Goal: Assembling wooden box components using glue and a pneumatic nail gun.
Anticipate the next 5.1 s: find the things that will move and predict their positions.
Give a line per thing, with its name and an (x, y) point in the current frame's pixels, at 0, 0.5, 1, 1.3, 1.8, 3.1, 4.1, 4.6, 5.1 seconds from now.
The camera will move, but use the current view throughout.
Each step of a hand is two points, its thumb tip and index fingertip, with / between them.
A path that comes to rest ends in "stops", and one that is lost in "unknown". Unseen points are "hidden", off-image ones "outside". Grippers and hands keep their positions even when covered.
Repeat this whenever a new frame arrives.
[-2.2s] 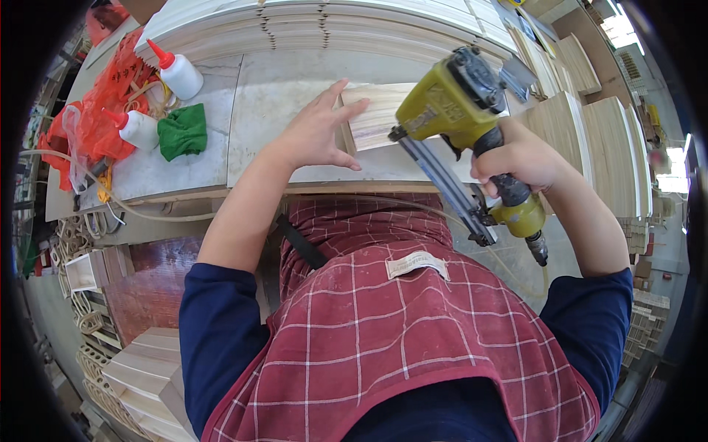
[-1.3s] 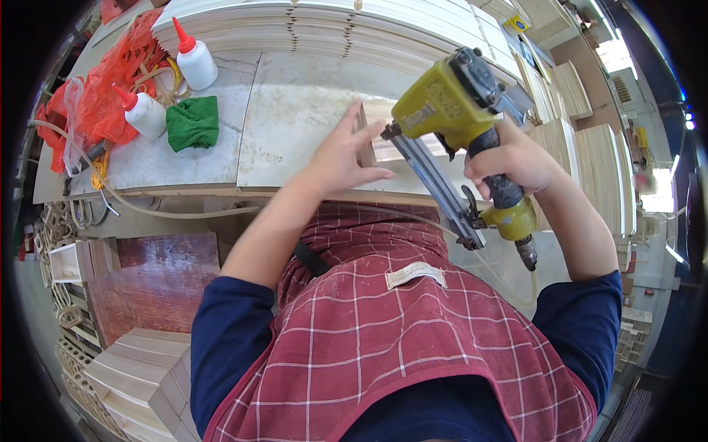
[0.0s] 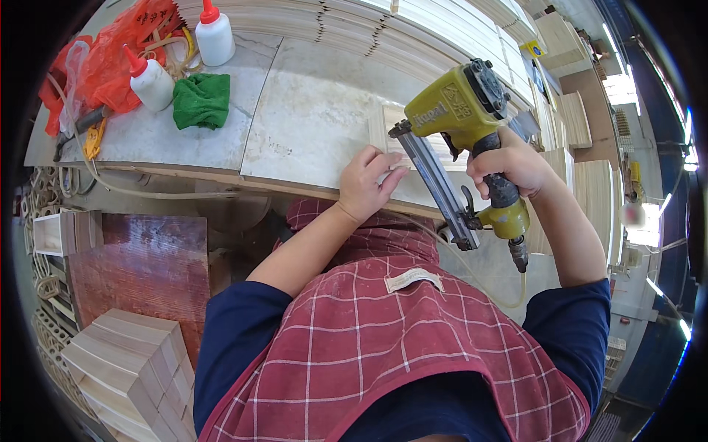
yellow pneumatic nail gun: (473, 130) (471, 133) (502, 139) (561, 179) (520, 166) (509, 170) stops
wooden box with bottom panel: (440, 146) (448, 147) (455, 149) (459, 145) (471, 148) (356, 116) (295, 125) (108, 242) (128, 282)
right hand: (476, 171)/(470, 160) (473, 172)/(471, 162) (496, 175)/(492, 166) (548, 201)/(545, 183) (510, 184)/(521, 172) (407, 235)/(385, 175) (372, 214)/(369, 155) (376, 177)/(370, 142) (402, 170)/(398, 148)

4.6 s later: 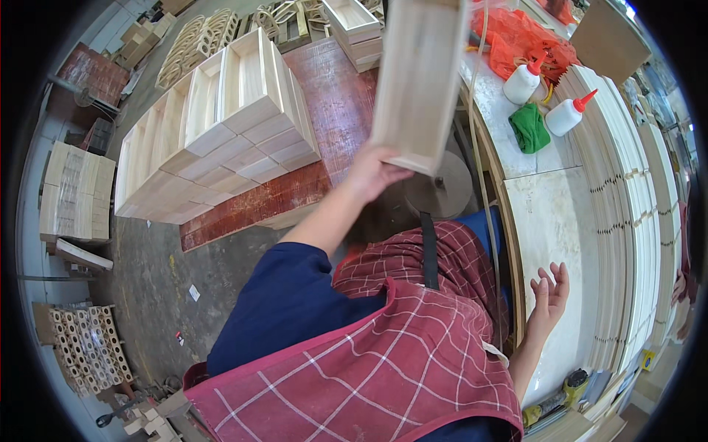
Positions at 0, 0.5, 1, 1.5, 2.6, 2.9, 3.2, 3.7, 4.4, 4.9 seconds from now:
wooden box with bottom panel: (420, 77) (338, 103) (323, 111) (321, 107) (363, 100) stops
folding wooden box frame: (663, 248) (663, 248) (663, 248) (663, 248) (663, 248) (663, 248) (663, 248) (669, 248) (687, 244) (686, 277)
left hand: (396, 152)/(402, 144) (335, 140)/(339, 142) (319, 146)/(317, 150) (312, 139)/(316, 141) (671, 177)/(668, 165) (641, 215)/(645, 195) unknown
right hand: (545, 280)/(562, 263) (547, 301)/(558, 290) (543, 302)/(550, 295) (559, 316)/(565, 312) (617, 365)/(622, 363) (669, 290)/(671, 288) (651, 237)/(659, 238) (656, 235)/(663, 234) (667, 284)/(676, 278) (666, 328)/(669, 310)

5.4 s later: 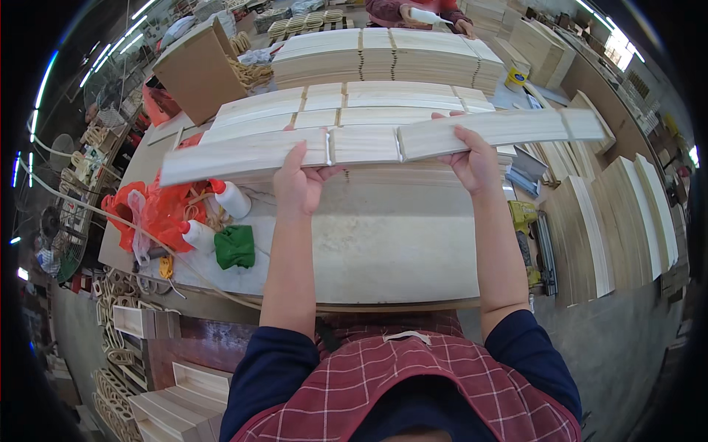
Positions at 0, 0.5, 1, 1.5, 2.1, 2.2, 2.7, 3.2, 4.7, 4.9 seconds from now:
folding wooden box frame: (387, 144) (393, 166) (392, 172) (397, 172) (394, 174) (388, 182) (373, 223) (368, 224) (376, 223) (376, 223)
left hand: (300, 144)/(292, 126) (332, 151)/(317, 130) (354, 161)/(339, 136) (318, 175)/(309, 143) (302, 181)/(305, 152) (296, 185)/(303, 157) (293, 216)/(304, 190) (411, 244)/(416, 202) (421, 247)/(424, 211) (418, 245)/(424, 211)
right hand: (457, 128)/(451, 115) (440, 139)/(441, 126) (435, 146)/(437, 131) (509, 141)/(507, 119) (460, 181)/(471, 143) (447, 202)/(458, 158) (421, 250)/(426, 210) (418, 255)/(423, 215) stops

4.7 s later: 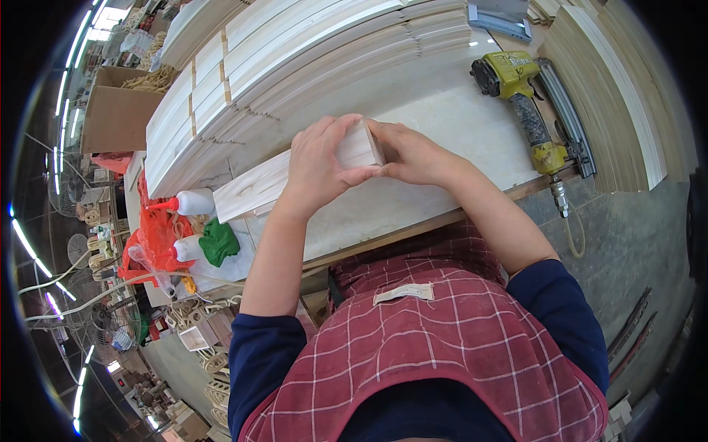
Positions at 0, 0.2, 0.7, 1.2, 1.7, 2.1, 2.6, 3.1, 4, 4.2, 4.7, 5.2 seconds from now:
yellow pneumatic nail gun: (520, 97) (520, 97) (520, 97) (520, 97) (520, 97) (520, 97) (527, 83) (468, 60) (373, 93) (390, 115) (396, 128) (487, 56)
folding wooden box frame: (288, 177) (288, 177) (288, 174) (294, 173) (302, 168) (306, 161) (318, 144) (314, 150) stops
left hand: (373, 168)/(357, 121) (371, 166)/(357, 121) (371, 164)/(357, 121) (374, 165)/(357, 120) (385, 150)/(338, 108) (375, 146)/(337, 116) (390, 145)/(355, 116) (384, 146)/(350, 116) (384, 148)/(351, 111) (386, 148)/(354, 119) (390, 150)/(354, 123) (383, 146)/(353, 106)
right hand: (379, 169)/(363, 123) (379, 170)/(362, 123) (384, 146)/(381, 125) (358, 133)/(372, 139) (360, 129)/(373, 135) (460, 78)/(472, 75) (525, 102)/(541, 77) (506, 107)/(503, 85) (435, 131)/(436, 106) (450, 156)/(440, 126) (456, 170)/(443, 140) (518, 113)/(509, 87)

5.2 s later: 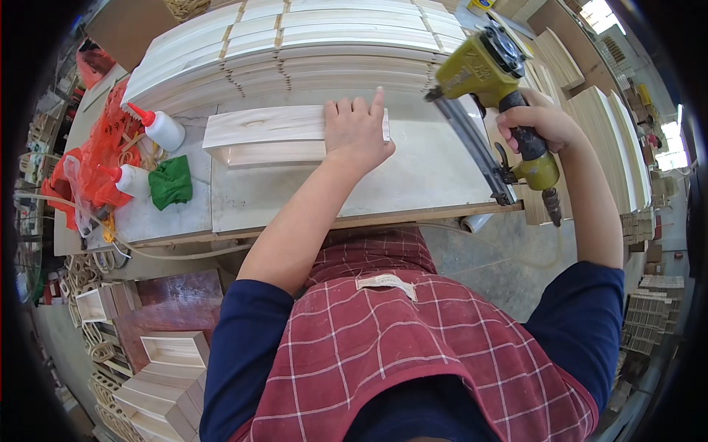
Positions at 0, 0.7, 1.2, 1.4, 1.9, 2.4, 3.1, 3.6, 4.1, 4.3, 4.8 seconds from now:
yellow pneumatic nail gun: (500, 93) (478, 122) (477, 130) stops
folding wooden box frame: (297, 131) (293, 134) (296, 134) (296, 134) (303, 133) (328, 143) (326, 144) (326, 143) (328, 143) stops
left hand: (384, 137)/(374, 99) (388, 142)/(362, 99) (194, 129)/(182, 124) (183, 154)/(183, 152) (202, 152)/(220, 147) (230, 160)/(243, 161) (249, 169)/(248, 168) (253, 119)/(252, 125) (245, 122)/(245, 129) (228, 133)/(236, 139) (226, 164)/(230, 162)
right hand: (505, 127)/(499, 116) (471, 144)/(488, 125) (429, 153)/(421, 133) (419, 154)/(407, 136) (391, 149)/(390, 130) (424, 137)/(417, 147) (419, 155)/(422, 160) (401, 104)/(405, 112) (413, 105)/(409, 107) (419, 106)/(414, 111) (442, 129)/(436, 135)

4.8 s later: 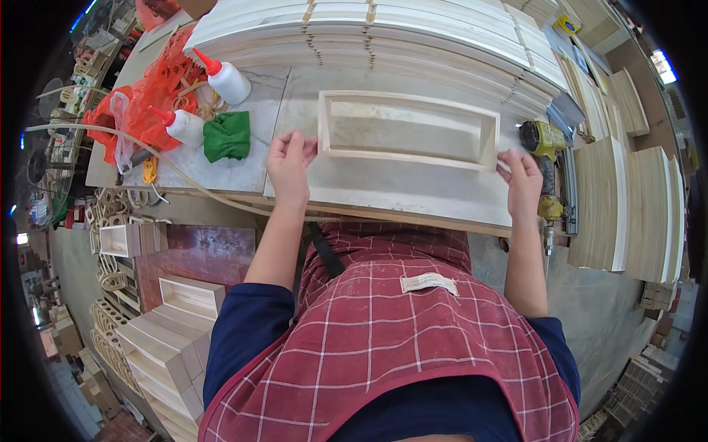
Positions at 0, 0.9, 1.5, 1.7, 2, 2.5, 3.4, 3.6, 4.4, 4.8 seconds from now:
folding wooden box frame: (408, 130) (410, 133) (407, 131) (408, 132) (430, 137) stops
left hand: (294, 131)/(297, 129) (320, 141)/(315, 144) (323, 141)/(317, 145) (325, 140)/(320, 147) (342, 167)/(343, 173) (363, 107)/(369, 105) (359, 107)/(366, 109) (359, 107)/(367, 108) (354, 105)/(366, 108) (350, 104)/(366, 108)
right hand: (518, 149)/(510, 153) (508, 154)/(511, 163) (499, 170)/(502, 169) (500, 165)/(507, 166) (485, 165)/(493, 172) (360, 158)/(360, 187) (364, 167)/(356, 186) (360, 159)/(354, 184) (371, 170)/(369, 191) (359, 162)/(359, 186)

